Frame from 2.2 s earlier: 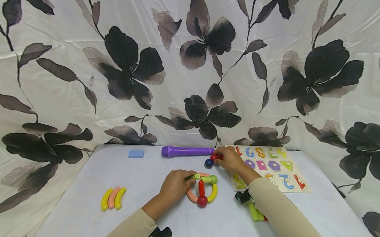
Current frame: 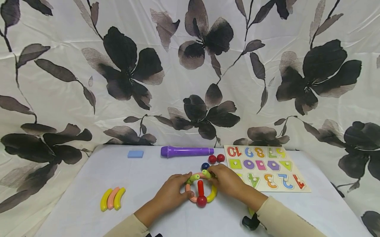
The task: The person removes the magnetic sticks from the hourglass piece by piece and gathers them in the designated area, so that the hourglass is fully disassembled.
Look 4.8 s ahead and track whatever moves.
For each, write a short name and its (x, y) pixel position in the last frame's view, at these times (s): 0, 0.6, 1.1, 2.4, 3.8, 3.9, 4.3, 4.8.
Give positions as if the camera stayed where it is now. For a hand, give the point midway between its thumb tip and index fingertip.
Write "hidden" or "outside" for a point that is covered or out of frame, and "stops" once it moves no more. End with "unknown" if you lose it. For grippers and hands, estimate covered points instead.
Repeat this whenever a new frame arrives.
lime green straight stick: (207, 174) (232, 169) (256, 180) (268, 209) stops
right hand: (202, 176) (226, 170) (248, 178) (258, 209) (198, 185) (196, 186) stops

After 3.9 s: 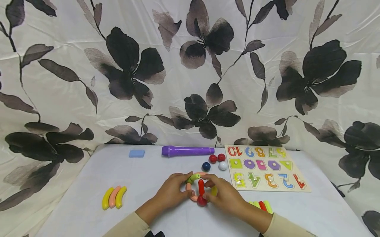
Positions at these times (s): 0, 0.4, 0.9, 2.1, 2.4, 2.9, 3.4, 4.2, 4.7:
red straight stick: (201, 187) (201, 187) (202, 188) (249, 184) (263, 187) (274, 197) (273, 206) (274, 211) (274, 211)
right hand: (197, 185) (196, 186) (196, 186) (242, 184) (256, 187) (267, 197) (265, 206) (254, 193) (214, 178)

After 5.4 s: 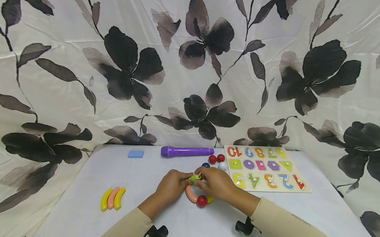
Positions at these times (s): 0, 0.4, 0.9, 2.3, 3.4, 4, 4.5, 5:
lime green straight stick: (195, 177) (197, 179) (206, 177) (271, 188) (278, 208) (279, 208) (278, 205) (278, 205)
right hand: (190, 177) (192, 179) (202, 178) (266, 189) (273, 209) (272, 210) (270, 202) (236, 188)

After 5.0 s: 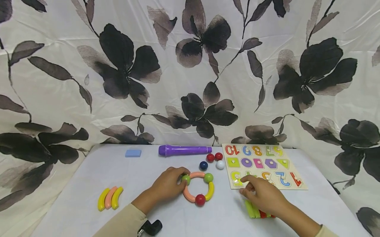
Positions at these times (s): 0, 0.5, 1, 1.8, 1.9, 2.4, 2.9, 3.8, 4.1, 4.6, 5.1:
green magnetic ball: (186, 180) (186, 186) (184, 186) (177, 166) (176, 163) (174, 162) stops
green magnetic ball: (208, 178) (207, 178) (206, 177) (206, 177) (206, 177) (206, 177) (206, 177) (199, 179) stops
pink curved stick: (197, 174) (196, 177) (195, 177) (194, 176) (194, 176) (194, 176) (194, 176) (189, 188) (189, 188) (189, 189) (181, 190)
pink curved stick: (188, 194) (191, 200) (192, 199) (192, 199) (192, 199) (192, 199) (192, 199) (206, 206) stops
yellow curved stick: (211, 191) (212, 188) (213, 189) (213, 188) (213, 188) (213, 188) (213, 188) (210, 183) stops
red magnetic ball: (200, 199) (205, 202) (207, 200) (207, 200) (207, 200) (207, 200) (207, 200) (217, 194) stops
left hand: (183, 177) (182, 184) (180, 186) (172, 166) (171, 163) (169, 160) (166, 162) (187, 187) (188, 187) (188, 190) (180, 190)
right hand: (233, 186) (204, 184) (201, 187) (201, 186) (201, 186) (201, 186) (201, 187) (207, 188) (205, 191) stops

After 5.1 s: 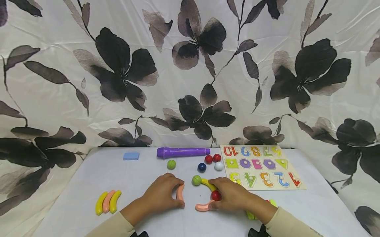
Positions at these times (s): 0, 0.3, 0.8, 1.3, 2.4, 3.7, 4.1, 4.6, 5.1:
green magnetic ball: (197, 180) (197, 180) (197, 180) (197, 180) (197, 180) (194, 183) (196, 183) (191, 180) (173, 162)
pink curved stick: (180, 192) (170, 192) (148, 194) (130, 198) (121, 201) stops
left hand: (179, 192) (169, 192) (148, 194) (131, 197) (123, 202) (192, 183) (194, 183) (189, 178) (169, 163)

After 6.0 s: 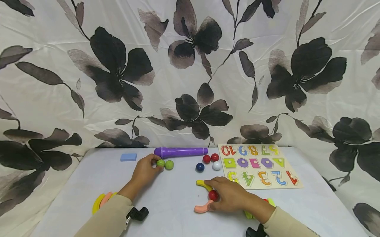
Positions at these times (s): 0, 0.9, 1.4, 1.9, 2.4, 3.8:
pink curved stick: (202, 209) (200, 211) (190, 202) (190, 200) (187, 196) (142, 197)
red magnetic ball: (213, 196) (212, 198) (201, 203) (199, 201) stops
left hand: (156, 163) (163, 177) (184, 200) (190, 202) (186, 199) (142, 197)

